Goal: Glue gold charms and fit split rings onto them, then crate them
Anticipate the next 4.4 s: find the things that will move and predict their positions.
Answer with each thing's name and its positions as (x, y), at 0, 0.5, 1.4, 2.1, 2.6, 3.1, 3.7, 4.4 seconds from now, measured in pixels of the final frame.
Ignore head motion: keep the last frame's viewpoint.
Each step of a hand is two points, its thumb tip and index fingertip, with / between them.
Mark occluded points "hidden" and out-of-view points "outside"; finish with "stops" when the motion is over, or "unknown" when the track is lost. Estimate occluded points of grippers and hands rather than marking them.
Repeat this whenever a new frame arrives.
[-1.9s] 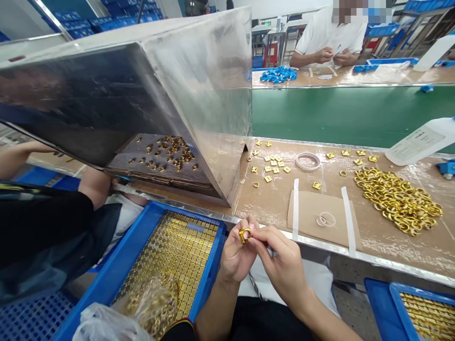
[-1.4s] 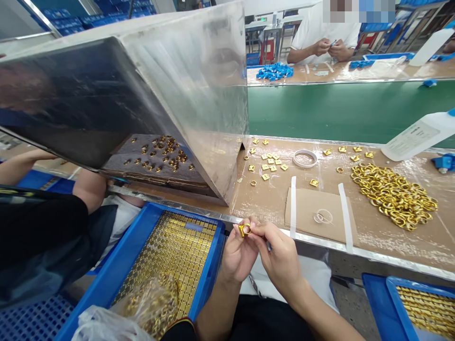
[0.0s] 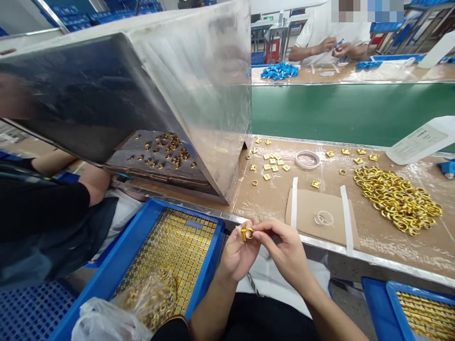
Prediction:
gold charm with ring: (247, 234) (253, 240) (252, 239) (253, 237) (247, 228) stops
left hand: (243, 226)/(249, 239) (249, 229)/(256, 242) (249, 230)/(253, 239) (251, 230)/(257, 237) (246, 215)/(249, 229) unknown
right hand: (253, 230)/(251, 235) (260, 231)/(255, 237) (259, 231)/(254, 240) (259, 230)/(254, 237) (255, 223)/(251, 229) stops

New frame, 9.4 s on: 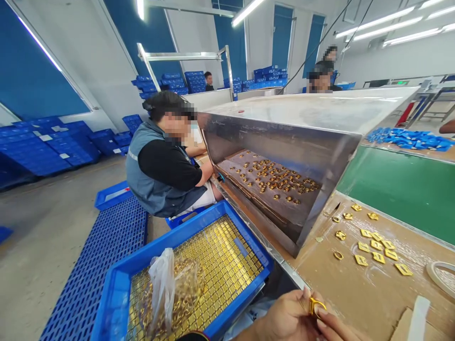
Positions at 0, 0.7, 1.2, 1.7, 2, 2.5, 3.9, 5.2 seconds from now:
gold charm with ring: (316, 306) (320, 315) (325, 315) (349, 319) (347, 315) (340, 304) outside outside
left hand: (319, 301)/(316, 311) (315, 297)/(320, 319) (332, 305)/(323, 321) (353, 296)/(340, 320) (352, 295)/(342, 318) (319, 281)/(341, 302) (356, 338)/outside outside

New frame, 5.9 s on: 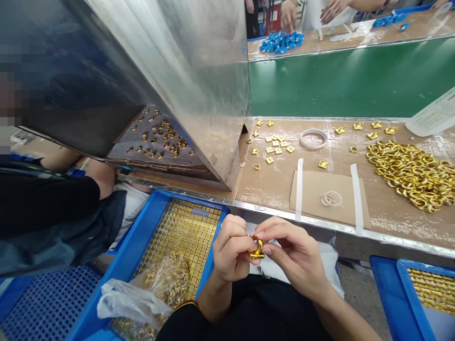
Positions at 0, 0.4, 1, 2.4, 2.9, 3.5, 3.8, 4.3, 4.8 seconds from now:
gold charm with ring: (257, 250) (257, 252) (259, 253) (252, 249) (253, 237) (247, 226) (243, 223) (245, 222) (246, 229)
left hand: (259, 255)/(260, 249) (258, 259)/(258, 251) (264, 261)/(258, 254) (258, 246)/(252, 247) (261, 235)/(251, 236) (250, 224)/(250, 228) (246, 220)/(248, 224) (245, 215)/(250, 224) (251, 229)/(251, 232)
right hand: (261, 247)/(256, 242) (261, 249)/(257, 247) (266, 257)/(263, 254) (259, 243)/(250, 250) (260, 233)/(250, 237) (252, 220)/(248, 228) (250, 217)/(245, 221) (250, 216)/(246, 221) (251, 224)/(248, 233)

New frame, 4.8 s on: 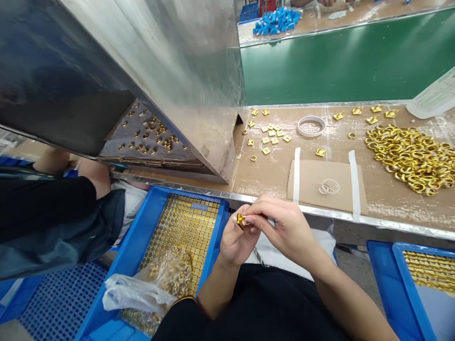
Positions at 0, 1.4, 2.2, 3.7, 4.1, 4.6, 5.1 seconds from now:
gold charm with ring: (241, 221) (243, 224) (241, 220) (238, 231) stops
left hand: (246, 220)/(247, 223) (251, 224)/(249, 224) (248, 218)/(252, 217) (245, 230)/(247, 228) (244, 229)/(247, 228) (247, 230)/(246, 232) (242, 230)/(244, 234)
right hand: (246, 216)/(243, 224) (246, 220)/(242, 228) (243, 213)/(242, 222) (241, 227)/(237, 237) (240, 225)/(237, 236) (240, 229)/(236, 237) (244, 228)/(240, 235)

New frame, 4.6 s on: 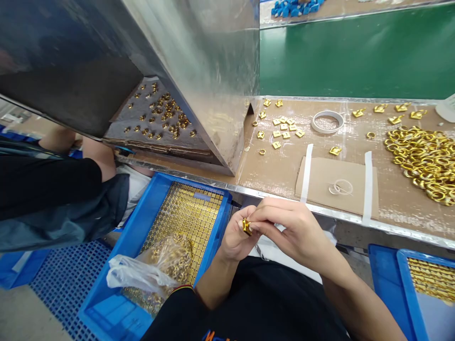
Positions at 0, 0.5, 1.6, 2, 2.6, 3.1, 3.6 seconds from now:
gold charm with ring: (246, 225) (249, 226) (265, 227) (266, 236) (271, 237) (278, 231) (277, 226)
left hand: (256, 225)/(252, 226) (253, 224)/(251, 229) (265, 228)/(262, 225) (266, 238)/(274, 219) (272, 236)/(283, 220) (276, 229)/(284, 217) (276, 234)/(279, 215)
right hand: (250, 223)/(245, 231) (254, 222)/(250, 230) (271, 232)/(263, 230) (272, 247)/(263, 241) (281, 246)/(269, 241) (287, 239)/(276, 230) (285, 234)/(278, 226)

